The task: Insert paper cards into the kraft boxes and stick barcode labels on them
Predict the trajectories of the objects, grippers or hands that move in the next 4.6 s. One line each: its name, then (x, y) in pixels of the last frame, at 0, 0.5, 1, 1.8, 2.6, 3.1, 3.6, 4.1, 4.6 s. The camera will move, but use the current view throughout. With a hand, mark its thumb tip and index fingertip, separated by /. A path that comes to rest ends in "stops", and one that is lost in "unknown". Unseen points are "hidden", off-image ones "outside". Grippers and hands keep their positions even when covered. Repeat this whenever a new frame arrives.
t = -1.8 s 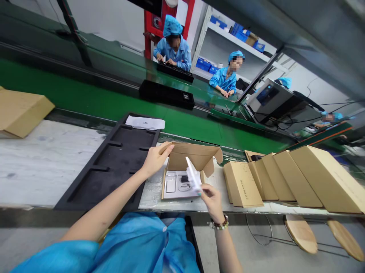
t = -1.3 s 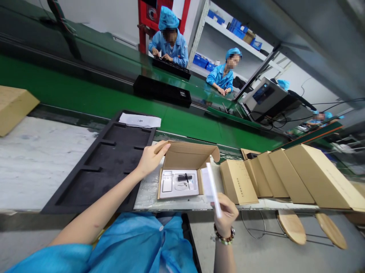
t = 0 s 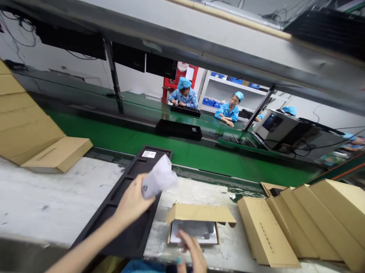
white paper card packet: (159, 177) (129, 237) (127, 225) (195, 233) (195, 232) (188, 230) (194, 228) hidden hidden
left hand: (152, 192)/(152, 178) (132, 247)/(135, 222) (119, 232)/(110, 231) (182, 247)/(181, 223) (191, 236)/(182, 217) (190, 238)/(183, 219) (174, 216)/(174, 196) (166, 243)/(179, 219) (170, 231)/(179, 207)
right hand: (174, 257)/(179, 230) (125, 246)/(121, 234) (138, 221)/(141, 230) (209, 246)/(200, 232) unknown

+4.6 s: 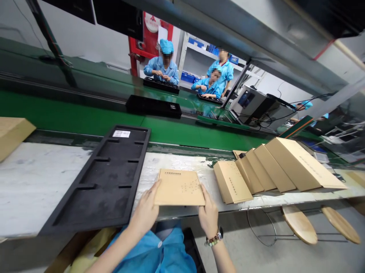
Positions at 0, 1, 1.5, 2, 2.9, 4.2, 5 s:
kraft cardboard box: (180, 189) (172, 174) (170, 179) stops
white barcode label: (121, 133) (121, 133) (124, 134) (131, 134) (146, 192) (149, 212) (150, 209)
left hand: (153, 200)/(160, 179) (169, 194)/(181, 188) (134, 134)/(132, 130) (136, 134)/(135, 129) (152, 194)/(150, 187) (155, 210)/(161, 201) (154, 210)/(149, 211)
right hand: (204, 202)/(202, 183) (192, 174)/(191, 166) (192, 184)/(192, 179) (191, 184)/(190, 181) (154, 196)/(156, 195) (153, 214)/(155, 214) (162, 213)/(158, 210)

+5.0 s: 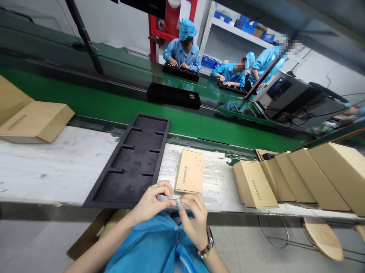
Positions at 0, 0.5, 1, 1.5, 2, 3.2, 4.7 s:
kraft cardboard box: (190, 172) (190, 172) (190, 172) (192, 174) (195, 197) (194, 192) (194, 193)
white barcode label: (172, 200) (162, 204) (207, 170) (217, 173) (235, 206) (199, 201) (199, 201)
left hand: (175, 202)/(171, 203) (159, 203)/(148, 194) (123, 226)/(118, 231) (190, 195)/(184, 172) (182, 202)/(186, 192) (182, 206)/(189, 199) (183, 205)/(189, 200)
right hand: (183, 207)/(179, 204) (179, 201)/(176, 199) (213, 183)/(214, 173) (202, 186)/(216, 179) (241, 205)/(239, 201) (210, 198)/(209, 201) (210, 197)/(209, 201)

